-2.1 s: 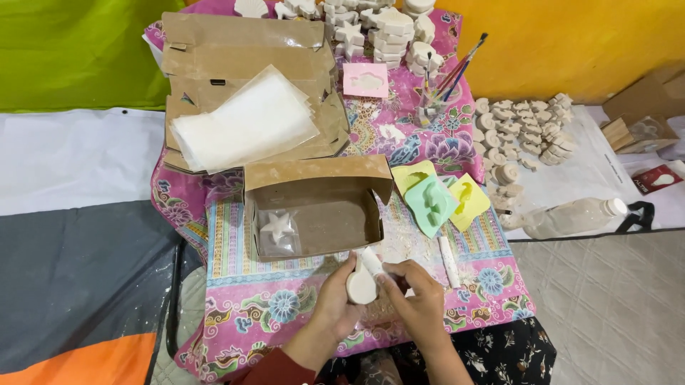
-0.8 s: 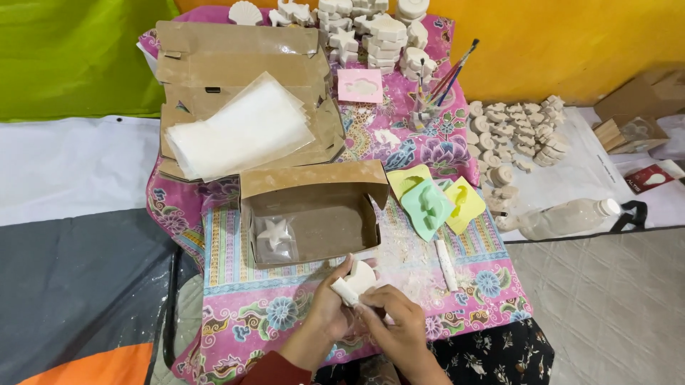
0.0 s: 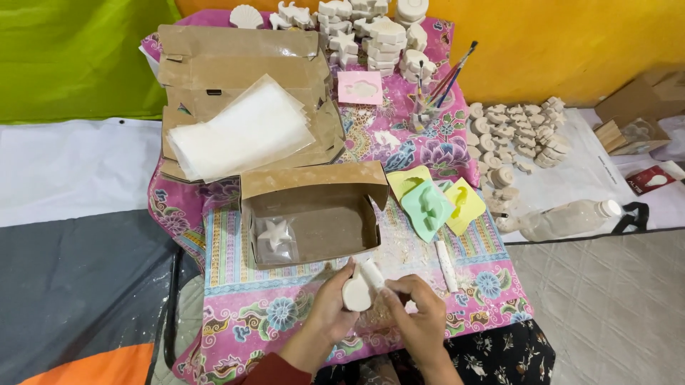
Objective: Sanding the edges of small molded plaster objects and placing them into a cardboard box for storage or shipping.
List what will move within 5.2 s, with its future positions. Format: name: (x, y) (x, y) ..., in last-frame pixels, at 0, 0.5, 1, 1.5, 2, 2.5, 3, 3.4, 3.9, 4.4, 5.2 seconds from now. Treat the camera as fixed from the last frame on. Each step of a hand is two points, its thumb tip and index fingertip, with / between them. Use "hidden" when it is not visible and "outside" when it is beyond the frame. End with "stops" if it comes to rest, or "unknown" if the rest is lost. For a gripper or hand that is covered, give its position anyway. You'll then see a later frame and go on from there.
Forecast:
plaster spiral shell: (358, 293) (363, 280) (360, 281) (354, 292) (355, 286) (358, 279) (355, 282) (352, 283) (366, 284) (396, 278) (396, 278)
white rolled sanding stick: (372, 275) (352, 291) (344, 293) (358, 278) (366, 270) (370, 276) (364, 267) (391, 258) (407, 265) (405, 289) (405, 289)
left hand: (352, 262)/(372, 266) (355, 258)/(375, 264) (351, 259)/(369, 265) (354, 261)/(374, 269) (348, 261)/(365, 265) (348, 262)/(352, 261) (324, 257)/(359, 258) (331, 258)/(353, 259) (362, 267)/(363, 257) (370, 276)/(356, 240) (287, 133)/(277, 106)
right hand: (379, 293)/(382, 289) (365, 302)/(369, 297) (363, 303)/(365, 296) (371, 293)/(375, 285) (378, 283)/(380, 277) (387, 283)/(388, 275) (378, 282)/(379, 276) (399, 272)/(400, 271) (416, 268)/(419, 267) (394, 278)/(390, 268) (394, 277)/(394, 265)

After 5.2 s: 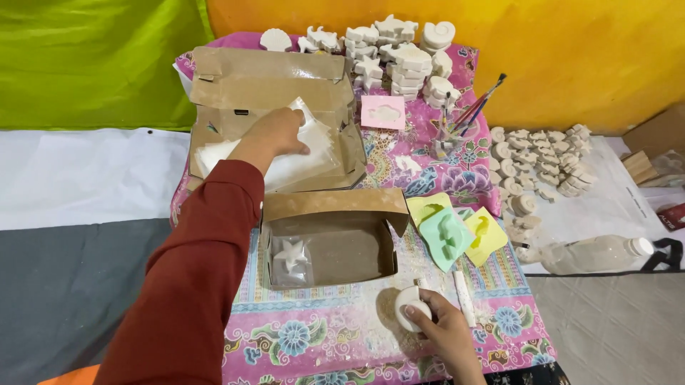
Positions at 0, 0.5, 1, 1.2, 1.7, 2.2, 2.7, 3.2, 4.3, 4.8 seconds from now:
plaster spiral shell: (411, 308) (420, 301) (404, 279) (451, 287) (427, 325) (449, 342) (410, 372) (394, 359) (459, 355) (408, 316)
clear plastic bag: (305, 134) (312, 128) (391, 245) (377, 257) (381, 285) (386, 324) (391, 333) (394, 323) (395, 322) (388, 333)
left hand: (308, 154)/(300, 128) (314, 114)/(303, 118) (371, 258)/(380, 231) (327, 272)/(334, 250) (340, 287)/(341, 277) (365, 322)/(348, 305) (367, 340)/(365, 329) (373, 345)/(396, 333) (377, 311)/(381, 314) (379, 325)/(388, 326)
right hand: (409, 308)/(409, 294) (422, 303)/(417, 291) (406, 288)/(403, 264) (456, 293)/(451, 271) (433, 324)/(425, 313) (445, 350)/(441, 332) (408, 384)/(407, 360) (400, 374)/(406, 354) (458, 366)/(464, 345) (401, 328)/(421, 315)

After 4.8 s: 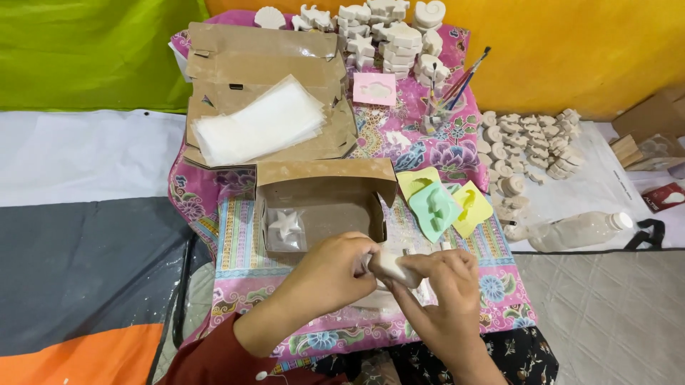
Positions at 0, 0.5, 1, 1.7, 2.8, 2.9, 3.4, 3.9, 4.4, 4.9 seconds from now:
plaster spiral shell: (395, 267) (388, 257) (393, 259) (404, 261) (405, 266) (400, 276) (388, 280) stops
clear plastic bag: (377, 283) (385, 255) (410, 249) (406, 252) (403, 265) (399, 278) (387, 311) (388, 310) (389, 302) (388, 300)
left hand: (369, 277)/(377, 278) (385, 272)/(390, 268) (406, 247)/(430, 229) (395, 245)/(416, 229) (379, 265)/(377, 263) (373, 285)/(370, 286) (352, 345)/(388, 323) (366, 335)/(379, 322) (368, 323)/(368, 305) (360, 318)/(367, 315)
right hand: (389, 279)/(407, 265) (395, 273)/(398, 266) (426, 254)/(433, 258) (436, 280)/(433, 271) (416, 276)/(439, 280) (416, 294)/(437, 304) (397, 384)/(403, 363) (400, 342)/(387, 325) (409, 338)/(421, 325) (407, 337)/(404, 332)

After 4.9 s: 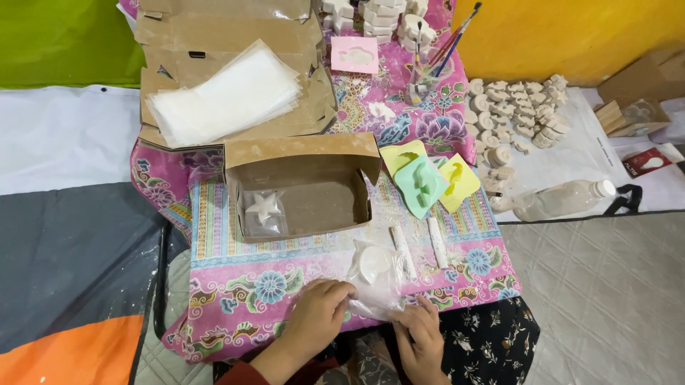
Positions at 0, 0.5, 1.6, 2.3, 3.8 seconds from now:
plaster spiral shell: (374, 263) (374, 264) (381, 276) (388, 264) (295, 208)
clear plastic bag: (376, 281) (376, 280) (386, 276) (398, 266) (293, 210)
left hand: (347, 302)/(355, 297) (354, 307)/(357, 299) (380, 302)/(384, 282) (378, 277)/(385, 255) (260, 232)/(251, 213)
right hand: (395, 318)/(392, 313) (390, 314)/(384, 303) (391, 273)/(399, 267) (423, 257)/(425, 234) (300, 206)/(311, 212)

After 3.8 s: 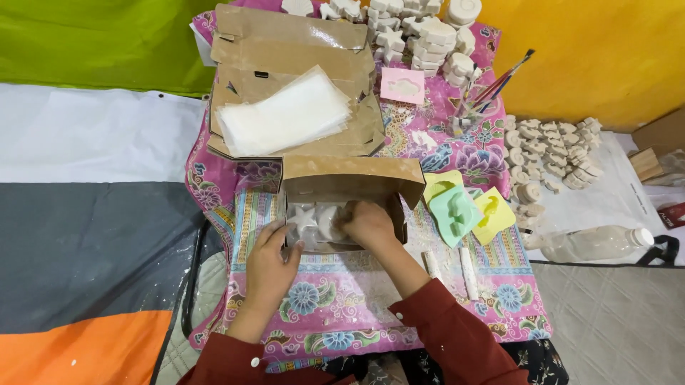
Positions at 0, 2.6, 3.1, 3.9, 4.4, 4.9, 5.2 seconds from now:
plaster spiral shell: (333, 222) (352, 208) stops
white rolled sanding stick: (431, 265) (431, 265) (431, 265) (431, 265) (425, 249) (439, 254) (416, 257)
clear plastic bag: (331, 225) (359, 207) stops
plaster fish figure: (438, 31) (438, 31) (488, 112) (432, 293) (398, 260) (406, 258) (407, 261)
right hand: (338, 222)/(347, 229) (510, 116)/(518, 106) (490, 125)/(498, 103) (422, 297)/(424, 289) (432, 265)/(439, 259) (438, 266)/(443, 264) (422, 274)/(423, 265)

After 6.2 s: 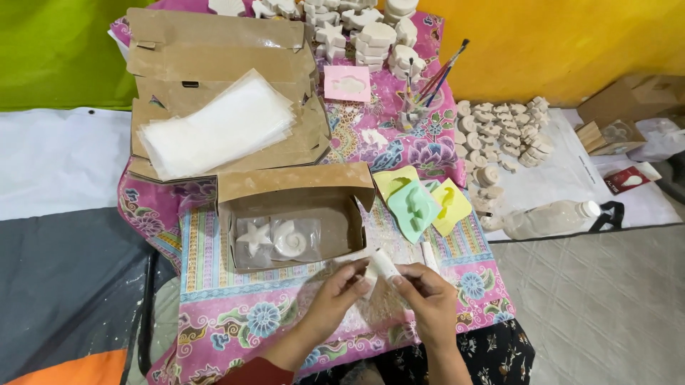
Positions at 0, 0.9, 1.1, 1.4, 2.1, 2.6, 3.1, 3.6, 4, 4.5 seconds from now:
white rolled sanding stick: (385, 266) (383, 265) (378, 266) (380, 267) (381, 269) (383, 264) (380, 263) (382, 263) (374, 262) (364, 267)
plaster fish figure: (369, 278) (373, 283) (373, 284) (373, 286) (359, 276) (361, 281) (361, 276) (359, 276) (358, 279) (353, 283)
left hand: (369, 283)/(372, 271) (376, 292)/(374, 272) (376, 291)/(369, 279) (377, 293)/(375, 276) (364, 279)/(365, 270) (366, 290)/(365, 267) (363, 291)/(364, 266) (362, 287)/(361, 263) (365, 288)/(360, 267) (363, 288)/(359, 273)
right hand: (395, 281)/(394, 269) (391, 280)/(388, 267) (389, 278)/(388, 265) (390, 279)/(389, 269) (390, 282)/(390, 271) (389, 280)/(390, 268) (386, 280)/(388, 268) (387, 278)/(389, 266) (380, 275)/(383, 264) (372, 281)/(373, 270)

